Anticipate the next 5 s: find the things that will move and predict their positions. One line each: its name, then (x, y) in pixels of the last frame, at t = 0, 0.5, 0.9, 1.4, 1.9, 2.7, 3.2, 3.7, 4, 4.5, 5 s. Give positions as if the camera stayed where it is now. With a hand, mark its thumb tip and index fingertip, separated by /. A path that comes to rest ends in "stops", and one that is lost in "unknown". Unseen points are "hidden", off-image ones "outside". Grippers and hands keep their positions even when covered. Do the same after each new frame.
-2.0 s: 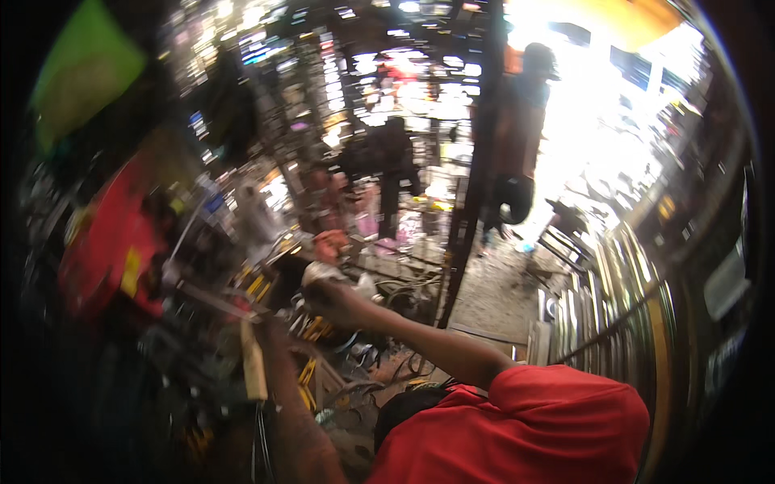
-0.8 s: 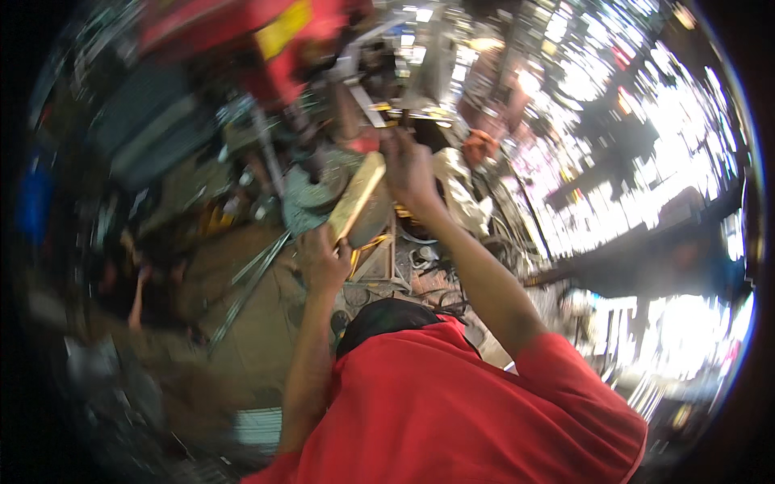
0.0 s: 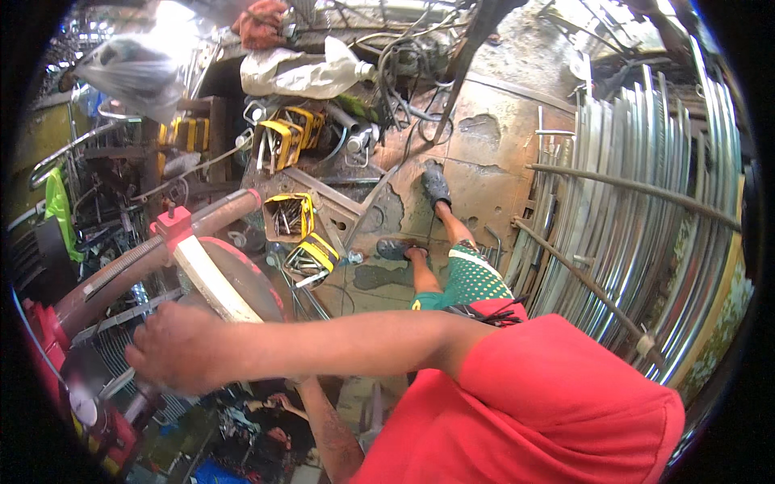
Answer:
pale wooden block: (216, 283) (223, 297) (222, 301) (221, 305) stops
round drill press table: (236, 284) (240, 289) (241, 291) (243, 297) (244, 298) (244, 306) stops
left hand: (284, 342)/(257, 339) (293, 362)/(265, 361) (285, 360)/(258, 358) (282, 357)/(253, 354) (284, 356)/(253, 355) (284, 358)/(254, 362) (283, 356)/(249, 358) stops
right hand: (159, 375)/(155, 353) (177, 396)/(157, 370) (164, 407)/(167, 389) (159, 408)/(163, 388) (237, 199)/(234, 213) (296, 235)/(296, 231) (284, 224)/(281, 225) (287, 224)/(282, 222) (287, 227)/(285, 223) (287, 229)/(286, 221) (297, 208)/(303, 200)

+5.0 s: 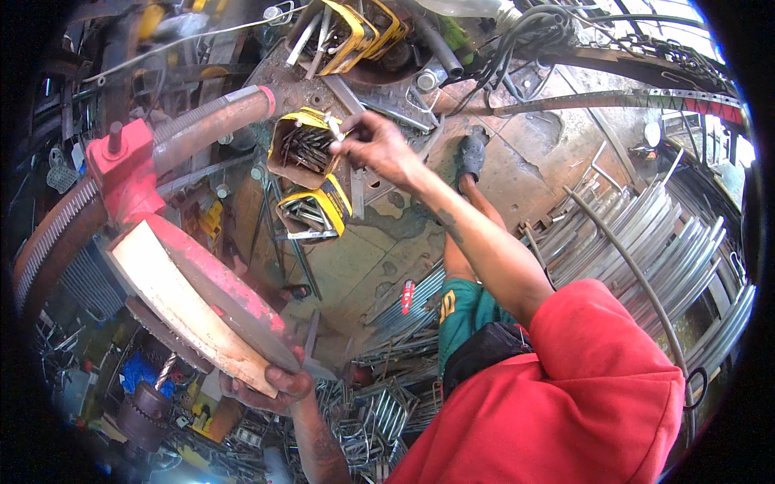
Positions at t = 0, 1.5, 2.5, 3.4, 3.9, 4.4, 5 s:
short rusty metal tube: hidden hidden (311, 176) (352, 309) outside (315, 480) (229, 427)
pale wooden block: (185, 310) (185, 309) (190, 307) (198, 323) (220, 340) stops
round drill press table: (224, 298) (224, 295) (230, 289) (224, 281) stops
left hand: (267, 372)/(227, 373) (279, 367)/(237, 376) (275, 363)/(233, 370) (272, 379)/(214, 377) (310, 474)/(332, 474) (292, 466)/(317, 469) (219, 433)/(228, 423)
right hand: (333, 149)/(342, 135) (302, 160)/(298, 145) (342, 158)/(337, 172) (423, 346)/(402, 301) outside outside (384, 458)/(394, 421)

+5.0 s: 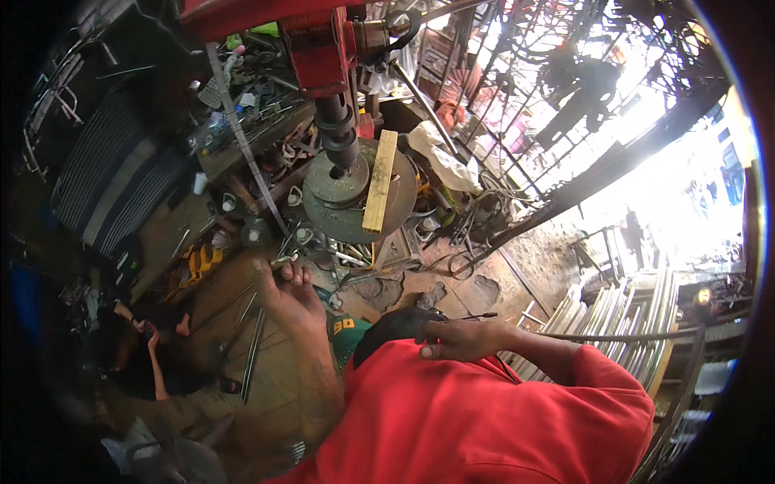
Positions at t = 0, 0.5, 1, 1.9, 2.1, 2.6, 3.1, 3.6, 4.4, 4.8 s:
short rusty metal tube: (281, 261) (261, 236) hidden hidden hidden hidden hidden hidden hidden hidden
pale wooden block: (380, 181) (380, 181) (380, 181) (391, 201) (424, 189) (443, 132) (417, 112) (379, 103) stops
round drill press table: (362, 194) (362, 194) (353, 195) (349, 193) (375, 185) (414, 157) (402, 155) (334, 148) (431, 168) (384, 141)
thick metal disc with centre hole: (338, 175) (338, 175) (338, 175) (334, 174) (363, 172) (408, 142) (403, 141) (331, 138) (426, 159) (412, 147)
left hand: (253, 265)/(271, 267) (251, 231)/(259, 237) (322, 219)/(323, 217) (340, 226)/(343, 226) (380, 227)/(384, 230) (435, 180)/(429, 191) (290, 290)/(288, 288) (289, 312)/(290, 307) (311, 113)/(316, 99) (322, 97)/(330, 86)
right hand: (422, 358)/(419, 345) (356, 362)/(351, 363) (477, 120)/(482, 112) outside outside outside outside (385, 116)/(394, 92) (411, 180)/(411, 190) (406, 139)/(403, 141)

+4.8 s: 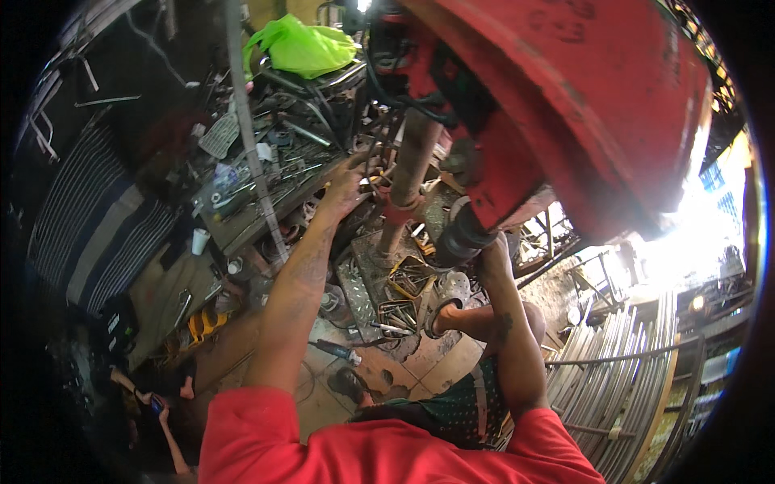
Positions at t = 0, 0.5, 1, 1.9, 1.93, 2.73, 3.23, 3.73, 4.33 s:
short rusty metal tube: hidden hidden hidden hidden hidden (292, 401) (293, 354) (301, 365) (300, 326)
chuck key on a black cord: hidden (325, 207) (387, 262) (329, 341) (326, 339) (326, 331) (326, 325) (337, 326) (300, 332)
round drill press table: (454, 224) (453, 217) (483, 240) stops
thick metal disc with centre hole: (480, 228) (465, 214) (470, 219) (479, 230) stops
left hand: (373, 165)/(378, 151) (337, 209)/(342, 214) (371, 266)/(372, 258) (256, 215)/(253, 203) (247, 240)/(246, 228) (272, 391)/(272, 378) (297, 375)/(290, 364) (314, 358)/(307, 348) (309, 308)/(308, 303)
right hand: (477, 223)/(473, 223) (455, 242)/(459, 229) (383, 266)/(388, 266) (329, 346)/(333, 348) (329, 341)/(332, 341) (313, 308)/(317, 292) (331, 292)/(323, 297) (336, 284)/(335, 294) (314, 293)/(327, 296)

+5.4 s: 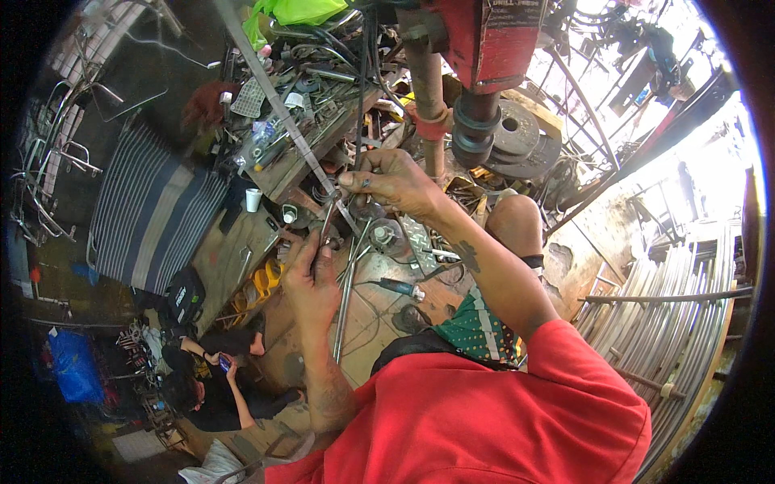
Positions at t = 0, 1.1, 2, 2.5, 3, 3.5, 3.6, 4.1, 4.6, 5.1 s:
short rusty metal tube: (323, 237) (332, 253) (365, 281) (365, 287) (417, 280) (415, 292) (414, 291) (409, 298) (436, 285) (458, 271)
chuck key on a black cord: (335, 203) (343, 212) (352, 230) (367, 250) (398, 251) (389, 260) (388, 261) (396, 256) (417, 253) (438, 248)
left hand: (325, 250)/(319, 232) (345, 254)/(337, 241) (373, 273)/(354, 254) (380, 281)/(371, 266) (423, 291)/(410, 273) (423, 293)/(411, 276) (423, 293)/(411, 276) (407, 293)/(404, 280) (290, 183)/(277, 171) (282, 166)/(277, 155)
right hand: (342, 180)/(358, 188) (344, 188)/(345, 199) (344, 215)/(344, 214) (361, 207)/(363, 206) (395, 184)/(385, 202) (388, 196)/(379, 210) (385, 199)/(374, 214) (391, 188)/(388, 218) (402, 203)/(405, 227) (425, 200)/(428, 226)

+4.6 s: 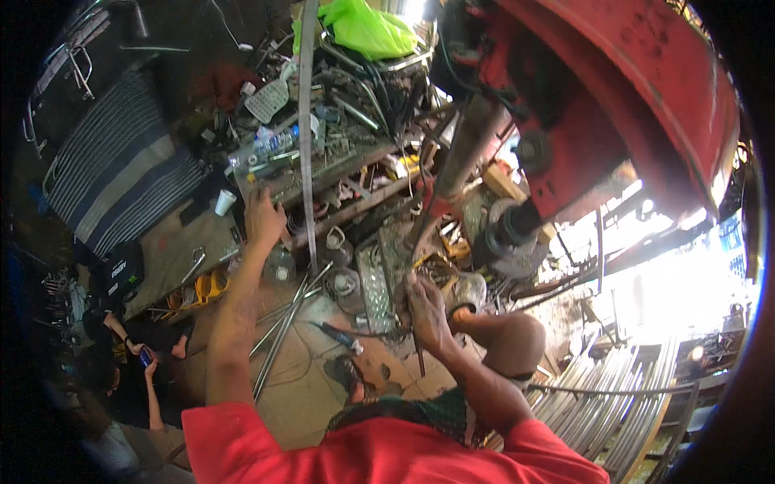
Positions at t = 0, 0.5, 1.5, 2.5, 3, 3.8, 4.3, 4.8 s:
short rusty metal tube: (421, 361) (440, 350) (437, 347) (438, 349) hidden hidden hidden hidden
chuck key on a black cord: (409, 327) (425, 325) (421, 322) (423, 324) (414, 327) (331, 267) (345, 291) (358, 279)
left hand: (279, 207)/(270, 190) (273, 184)/(271, 170) (276, 183)/(271, 182) (268, 187)/(264, 184) (266, 187)/(259, 182) (421, 457)/(432, 446) (430, 470)/(440, 460) (426, 460)/(437, 449)
right hand: (409, 278)/(400, 298) (425, 277)/(418, 301) (424, 272)/(419, 299) (423, 277)/(416, 302) (415, 280)/(405, 299) (338, 251)/(325, 263) (355, 280)/(342, 285) (368, 255)/(355, 268)

